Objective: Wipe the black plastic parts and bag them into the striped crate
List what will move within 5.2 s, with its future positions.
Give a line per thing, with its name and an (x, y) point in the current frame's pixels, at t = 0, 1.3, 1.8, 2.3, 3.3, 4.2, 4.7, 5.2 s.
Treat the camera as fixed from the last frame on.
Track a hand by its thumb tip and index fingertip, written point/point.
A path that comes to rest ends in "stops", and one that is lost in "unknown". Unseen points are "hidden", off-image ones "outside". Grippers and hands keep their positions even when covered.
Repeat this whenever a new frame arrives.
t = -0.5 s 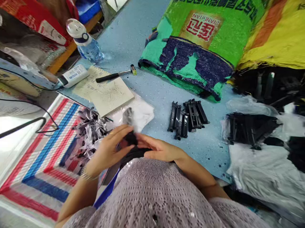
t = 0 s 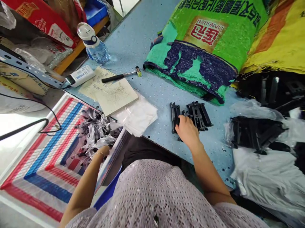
black plastic part: (175, 118) (151, 123) (123, 152) hidden hidden hidden hidden hidden
black plastic part: (187, 125) (187, 125) (187, 125) (181, 127) (153, 111) (143, 122) (108, 146) hidden
black plastic part: (194, 116) (194, 116) (194, 116) (194, 116) (194, 116) (194, 116) (194, 116) (184, 120)
small clear plastic bag: hidden (141, 118) (126, 147) hidden hidden hidden hidden hidden
left hand: (122, 143)/(119, 144) (134, 123)/(143, 112) (124, 154)/(128, 150) (124, 142)/(119, 145) (131, 119)/(138, 114) (140, 141)/(155, 132) (112, 146)/(111, 147) (126, 139)/(120, 144)
right hand: (177, 125)/(178, 117) (153, 124)/(149, 126) (158, 141)/(151, 132) (185, 134)/(184, 134) (155, 120)/(152, 122) (151, 129)/(149, 133) (174, 127)/(170, 120) (195, 118)/(189, 111)

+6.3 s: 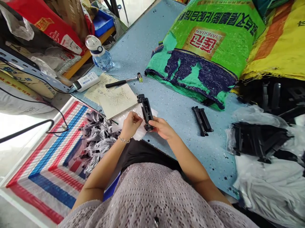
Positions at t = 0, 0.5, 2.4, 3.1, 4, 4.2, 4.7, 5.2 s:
black plastic part: (146, 112) (157, 120) hidden hidden hidden hidden hidden hidden
black plastic part: (203, 120) (203, 120) (201, 119) (157, 110) (153, 118) (148, 120) hidden hidden
small clear plastic bag: hidden hidden hidden (141, 125) (153, 118) (151, 119) hidden hidden
left hand: (140, 120)/(137, 118) (137, 117)/(142, 113) (122, 145)/(116, 151) (142, 118)/(143, 118) (147, 140)/(158, 132) (155, 148)/(162, 139) (88, 138)/(90, 139) (114, 141)/(112, 138)
right hand: (150, 122)/(148, 121) (157, 134)/(156, 125) (203, 127)/(202, 126) (158, 119)/(151, 119) (155, 130)/(155, 129) (151, 138)/(151, 132) (143, 137)/(142, 136) (157, 135)/(155, 133)

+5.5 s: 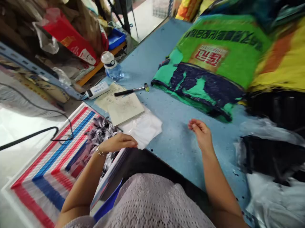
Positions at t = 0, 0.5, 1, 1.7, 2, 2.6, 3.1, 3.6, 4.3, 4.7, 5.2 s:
green woven sack: (206, 67) (215, 55) (210, 60) (201, 66) stops
black plastic part: hidden hidden hidden (188, 90) (195, 132) (184, 137) (189, 149) stops
black plastic part: hidden hidden hidden hidden hidden (188, 119) (179, 120) (168, 131) (177, 149) stops
black plastic part: hidden hidden hidden hidden hidden hidden hidden (191, 117) (181, 118) (174, 125) (171, 134)
left hand: (136, 142)/(138, 144) (194, 74)/(194, 71) (194, 77)/(193, 72) (173, 97)/(174, 97) (174, 128)/(179, 130) (175, 128)/(177, 128) (175, 131)/(177, 126) (172, 132)/(166, 122) (177, 137)/(170, 126) (176, 130)/(173, 120) (172, 139)/(170, 129)
right hand: (192, 123)/(190, 120) (221, 75)/(223, 72) (206, 77)/(210, 75) (203, 100)/(199, 95) (185, 125)/(179, 121) (176, 143)/(177, 148) (185, 122)/(178, 116) (175, 120)/(174, 127) (178, 121)/(178, 116) (184, 118)/(179, 129) (175, 118)/(169, 117)

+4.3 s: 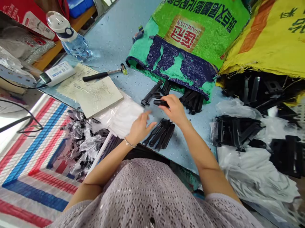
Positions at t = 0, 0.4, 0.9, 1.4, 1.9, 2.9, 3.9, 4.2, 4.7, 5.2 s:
black plastic part: (161, 103) (153, 111) (153, 120) (163, 120) stops
black plastic part: (152, 92) (152, 92) (152, 92) (141, 112) (141, 112) (155, 131) stops
black plastic part: (166, 87) (166, 87) (166, 87) (166, 87) (166, 87) (162, 85) (147, 117) (158, 128) (144, 137) (146, 103)
left hand: (158, 123)/(151, 112) (155, 116)/(153, 105) (154, 125)/(152, 115) (143, 106)/(144, 104) (145, 106)/(146, 109) (153, 108)/(154, 103) (150, 113)/(150, 116) (162, 123)/(161, 124) (141, 124)/(147, 133) (128, 116)/(126, 116)
right hand: (159, 106)/(158, 101) (162, 102)/(159, 114) (156, 103)/(150, 102) (152, 113)/(147, 107) (144, 126)/(148, 129) (156, 84)/(158, 82) (158, 131)/(159, 134) (175, 138)/(179, 126) (158, 131)/(150, 125) (149, 112)/(143, 115)

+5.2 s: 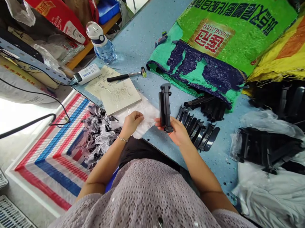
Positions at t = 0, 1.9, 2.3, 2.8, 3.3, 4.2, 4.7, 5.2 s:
black plastic part: (193, 127) (193, 127) (193, 127) (193, 127) (193, 127) (193, 127) (184, 134) (170, 113)
black plastic part: (183, 118) (180, 122) (170, 116) (155, 110) (156, 110) (105, 148) hidden hidden
small clear plastic bag: hidden hidden (147, 119) (141, 122) (139, 121) (112, 145) hidden hidden
right hand: (168, 117)/(160, 118) (183, 122)/(186, 124) (174, 123)/(174, 125) (155, 116)/(148, 119) (156, 118)/(151, 120) (170, 136)/(168, 138) (189, 125)/(181, 121) (175, 122)/(167, 119)

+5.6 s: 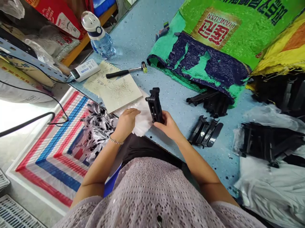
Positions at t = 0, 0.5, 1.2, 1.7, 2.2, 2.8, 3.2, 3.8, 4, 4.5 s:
black plastic part: (213, 134) (213, 134) (213, 134) (213, 134) (213, 134) (213, 134) (213, 134) (213, 134) (213, 134) (184, 121)
black plastic part: (203, 131) (203, 131) (199, 132) (180, 136) (174, 112) (156, 107) (153, 125) (108, 141) hidden hidden
black plastic part: (155, 106) (152, 114) hidden hidden hidden hidden hidden hidden hidden hidden
small clear plastic bag: (142, 118) (151, 114) hidden hidden hidden hidden hidden hidden hidden hidden
small clear plastic bag: hidden hidden hidden hidden (148, 117) (142, 117) (142, 117) hidden hidden hidden
left hand: (136, 116)/(142, 114) (150, 137)/(161, 127) (111, 139)/(111, 137) (147, 128)/(149, 126) (146, 115)/(141, 113) (135, 114)/(138, 115) (136, 120)/(145, 108) (108, 140)/(110, 139) (115, 130)/(111, 131) (152, 118)/(152, 117)
right hand: (154, 125)/(155, 115) (158, 124)/(155, 119) (209, 130)/(206, 122) (187, 138)/(191, 135) (172, 120)/(163, 120) (154, 114)/(153, 118) (156, 129)/(153, 137) (204, 134)/(206, 132) (226, 137)/(225, 125) (187, 131)/(190, 124)

